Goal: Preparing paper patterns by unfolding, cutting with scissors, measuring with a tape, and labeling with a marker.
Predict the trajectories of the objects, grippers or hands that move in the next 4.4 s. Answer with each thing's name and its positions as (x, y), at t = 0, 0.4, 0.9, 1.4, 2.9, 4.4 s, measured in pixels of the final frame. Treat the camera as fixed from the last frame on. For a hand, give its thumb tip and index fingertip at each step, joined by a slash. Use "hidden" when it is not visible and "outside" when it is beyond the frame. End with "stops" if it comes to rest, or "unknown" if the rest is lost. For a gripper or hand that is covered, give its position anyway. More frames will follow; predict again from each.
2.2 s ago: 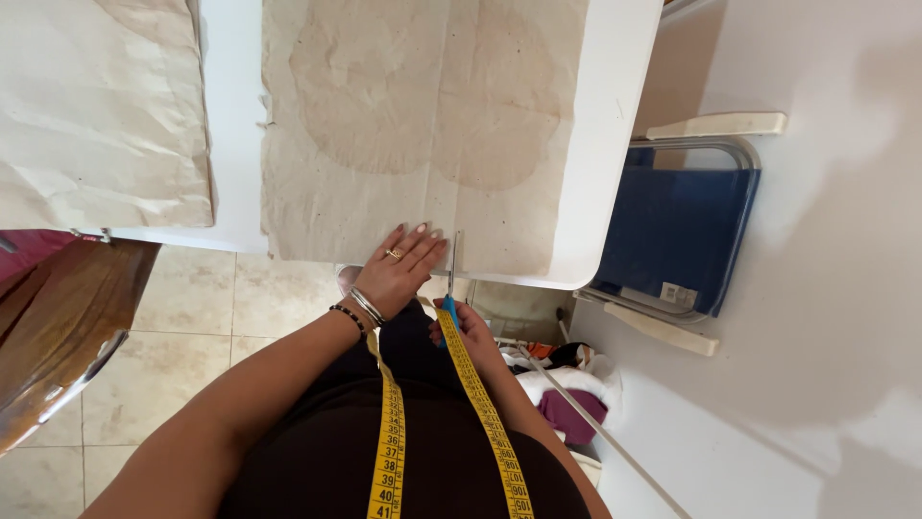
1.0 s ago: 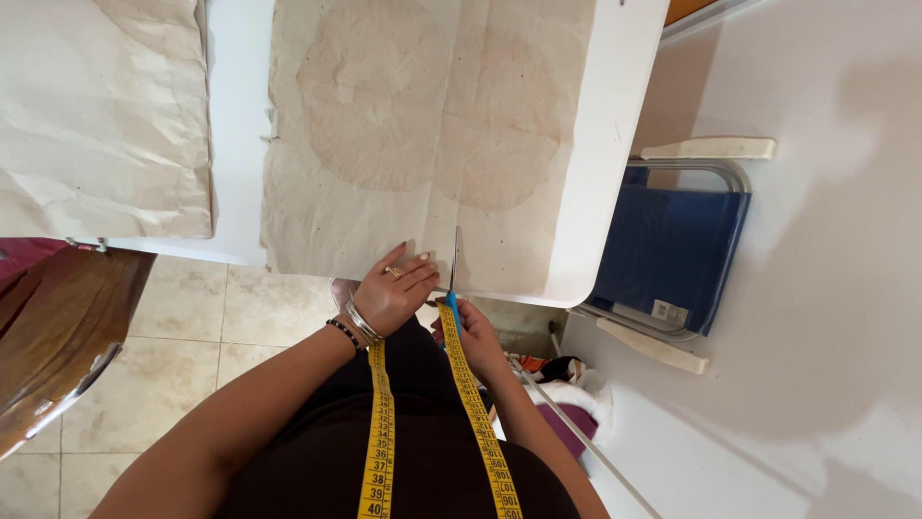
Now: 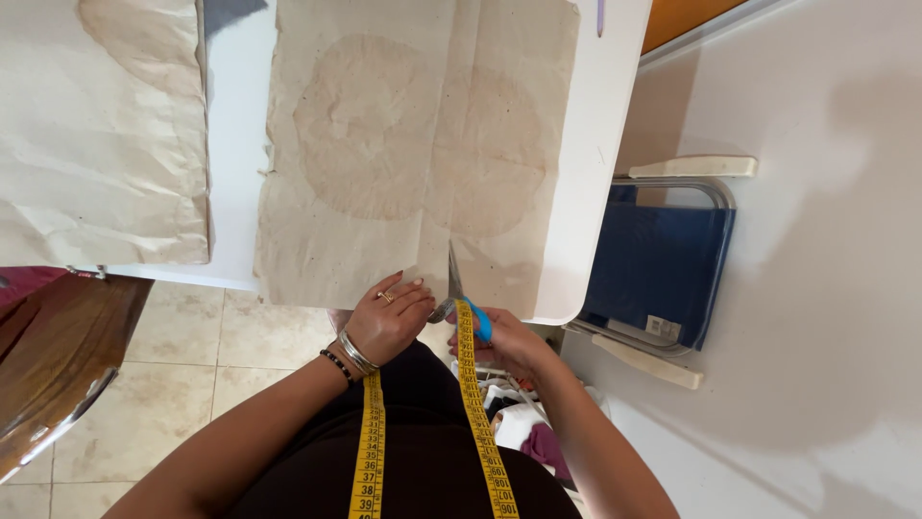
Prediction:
blue-handled scissors: (461, 297) (472, 314) (461, 336) (461, 342) (443, 322) (446, 301)
brown paper with round stain: (415, 150) (418, 153) (417, 164) (417, 173) (416, 185) (423, 183)
left hand: (432, 308)/(432, 303) (434, 309)/(434, 304) (431, 321)/(431, 314) (426, 329)/(427, 323) (427, 351)/(431, 345) (423, 361)/(427, 352)
right hand: (459, 313)/(450, 327) (474, 322)/(465, 341) (464, 350)/(448, 353) (464, 358)/(450, 365) (436, 339)/(431, 349) (432, 317)/(428, 318)

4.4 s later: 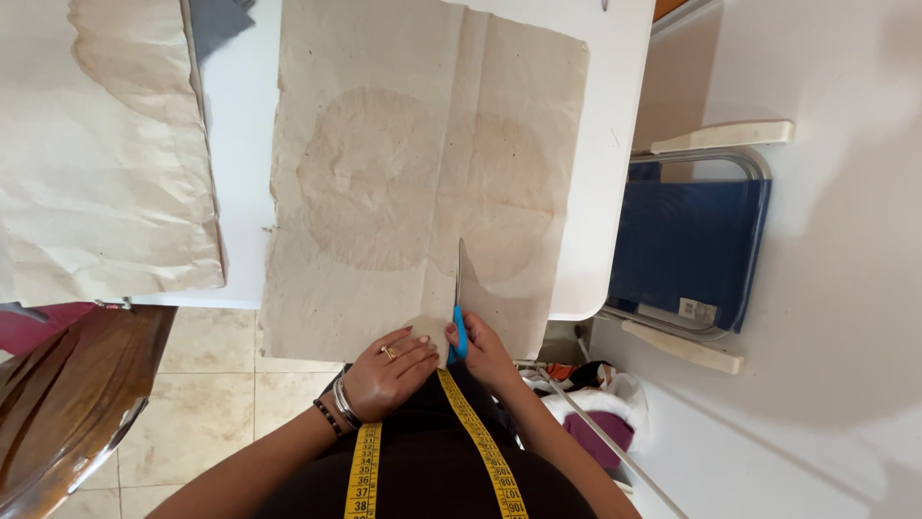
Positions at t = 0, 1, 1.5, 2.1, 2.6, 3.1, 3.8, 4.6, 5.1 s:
blue-handled scissors: (458, 304) (469, 277) (475, 263) (478, 250) (477, 224) (478, 208) (477, 183) (487, 152) (485, 154)
brown paper with round stain: (422, 187) (427, 198) (432, 208) (428, 222) (425, 222) (422, 225) (420, 226) (422, 232) (428, 224)
left hand: (436, 370)/(440, 361) (438, 382)/(444, 376) (444, 393)/(448, 386) (441, 402)/(447, 396) (441, 403)/(446, 395) (441, 403)/(444, 395) (439, 397)/(441, 390) (438, 395)/(441, 391) (411, 249)/(410, 206)
right hand: (445, 322)/(442, 322) (455, 297)/(452, 300) (462, 283)/(464, 294) (465, 268)/(468, 279) (463, 247)/(468, 260) (462, 225)/(472, 245) (462, 206)/(460, 213) (470, 170)/(465, 185) (468, 174)/(465, 188)

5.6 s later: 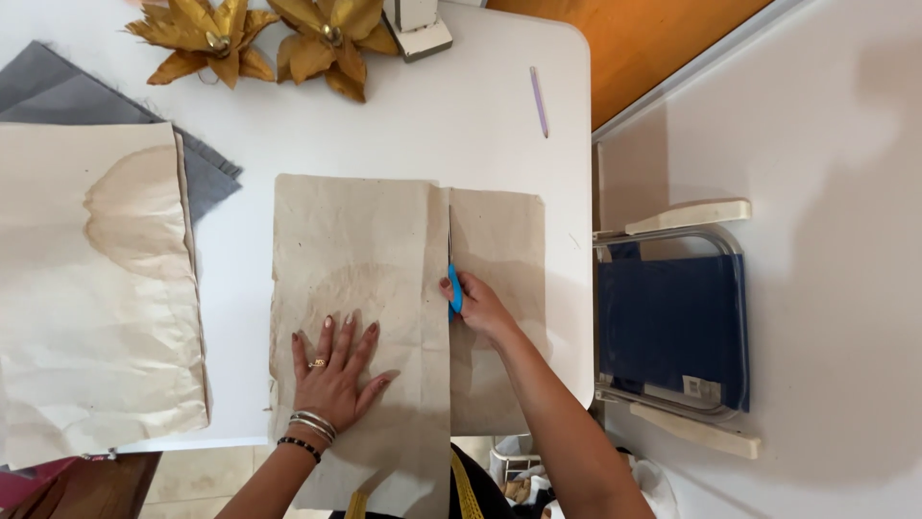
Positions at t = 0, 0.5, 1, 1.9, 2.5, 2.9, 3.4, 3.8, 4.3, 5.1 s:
blue-handled scissors: (451, 264) (455, 248) (454, 237) (497, 284) (502, 198) (512, 204) (520, 196) stops
brown paper with round stain: (406, 340) (405, 329) (362, 327) (322, 277) (339, 251) (325, 277) (321, 275) (312, 264) (284, 248) (272, 241)
narrow brown paper strip: hidden hidden (499, 315) (491, 309) (505, 255) (501, 252) stops
left hand: (387, 379)/(374, 327) (387, 379)/(373, 326) (388, 377)/(372, 325) (402, 278)/(401, 240) (420, 247)/(412, 204) (387, 415)/(382, 376) (288, 393)/(277, 366) (286, 315)/(267, 309) (259, 312)/(251, 302) (255, 307)/(247, 291)
right hand: (441, 283)/(441, 290) (445, 261)/(454, 280) (444, 247)/(453, 269) (520, 304)/(513, 267) (525, 219)/(517, 184) (529, 232)/(531, 205) (394, 291)/(383, 283) (279, 339)/(258, 305) (285, 341)/(259, 304) (273, 337)/(247, 307)

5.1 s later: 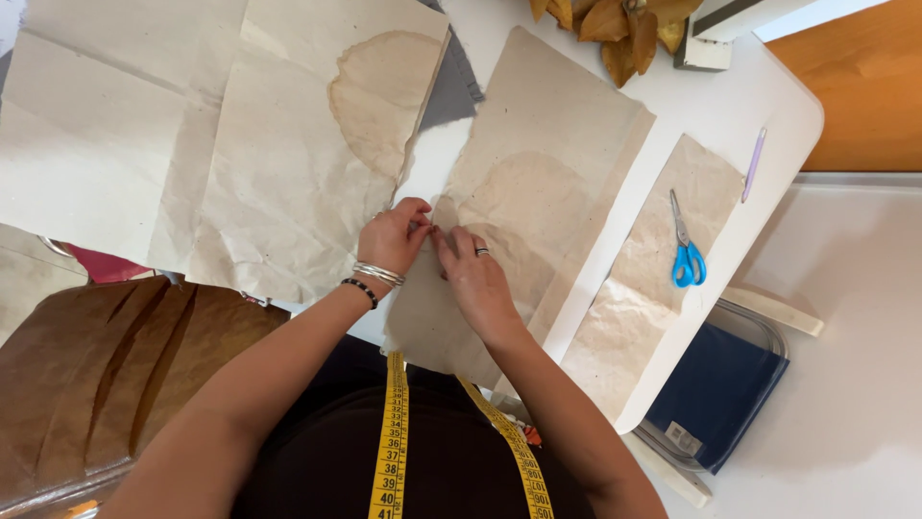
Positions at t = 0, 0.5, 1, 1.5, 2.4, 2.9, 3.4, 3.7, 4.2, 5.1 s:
blue-handled scissors: (684, 244) (684, 244) (684, 244) (684, 244) (682, 239) (643, 249) (700, 283) stops
brown paper with round stain: (521, 212) (523, 210) (522, 210) (522, 212) (520, 230) stops
narrow brown paper strip: (648, 281) (648, 281) (648, 281) (648, 281) (648, 281) (649, 295) (778, 382) (751, 443) outside outside
left hand: (423, 231)/(424, 213) (406, 274)/(417, 258) (406, 267)/(419, 254) (412, 282)/(419, 258) (509, 320)/(527, 291) (623, 288)/(604, 274) (684, 380)/(682, 372) (649, 421)/(651, 399) outside (398, 509)/outside
right hand: (444, 274)/(436, 238) (454, 276)/(431, 247) (452, 273)/(428, 249) (432, 278)/(424, 251) (663, 292)/(694, 267) (654, 262)/(671, 255) (771, 307)/(747, 276) (818, 498)/(762, 374) outside (550, 505)/(534, 518)

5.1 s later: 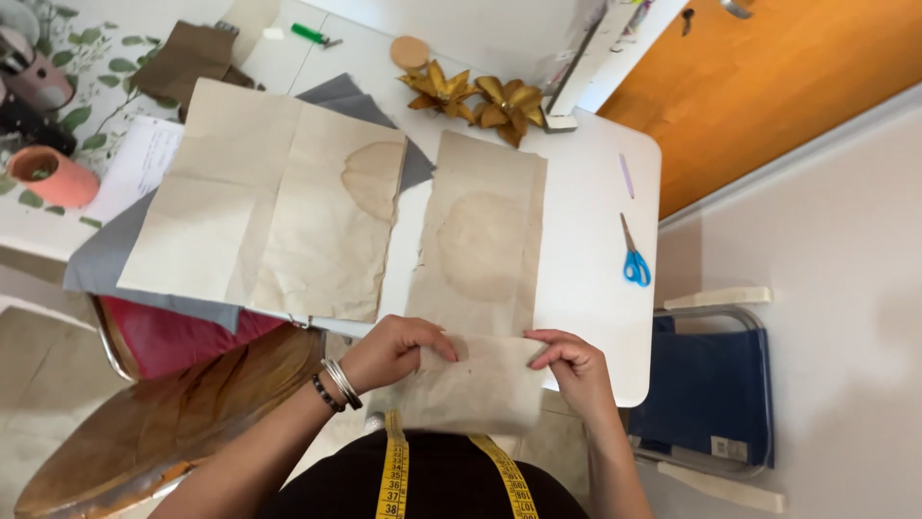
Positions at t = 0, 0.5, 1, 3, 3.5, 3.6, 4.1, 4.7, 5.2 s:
narrow brown paper strip: (473, 382) (488, 387) (526, 351) (297, 60) stops
folded paper with half-round stain: (331, 213) (331, 213) (331, 213) (331, 213) (350, 226) (356, 226) (343, 208) (566, 220) (561, 279)
left hand: (425, 348)/(453, 352) (488, 408)/(490, 372) (512, 366)/(488, 377) (286, 96)/(275, 80) (300, 228)/(288, 220) (302, 221)/(297, 214) (342, 194)/(349, 190) (502, 215)/(501, 171) (471, 308)/(465, 279)
right hand: (543, 351)/(533, 361) (508, 396)/(489, 372) (561, 374)/(545, 351) (526, 377)/(540, 336) (503, 265)/(522, 252) (489, 262)/(501, 250) (425, 269)/(431, 247) (595, 261)/(610, 230) (592, 286)/(608, 272)

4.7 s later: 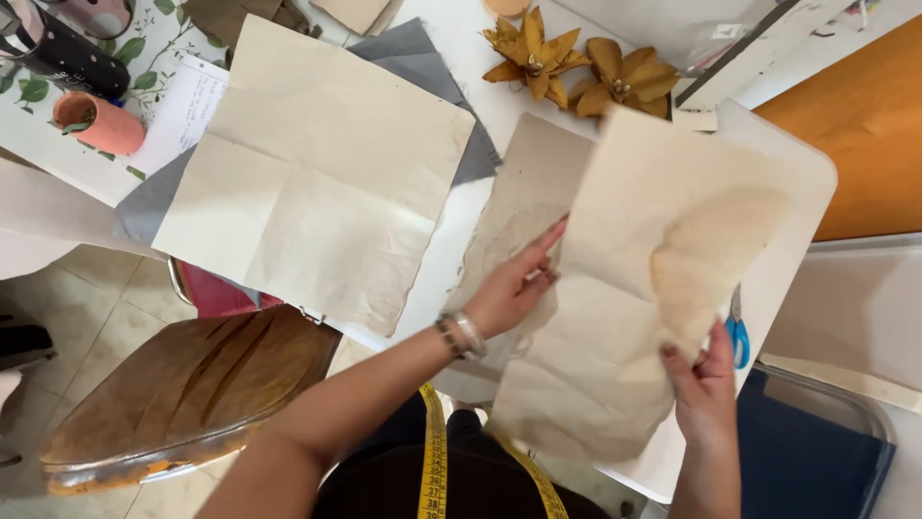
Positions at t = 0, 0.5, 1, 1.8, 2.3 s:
folded paper with half-round stain: (645, 288) (625, 326) (625, 313) (853, 420) (823, 490)
large cream creased paper sheet: (317, 176) (317, 176) (308, 174) (380, 200) (596, 259)
left hand: (551, 276)/(564, 222) (497, 349)/(501, 312) (370, 336)/(393, 296) (468, 299)/(489, 293) (611, 417)/(663, 406)
right hand: (669, 349)/(707, 310) (660, 356)/(690, 340) (678, 348)/(684, 340) (784, 444)/(773, 416) (800, 475)/(775, 448)

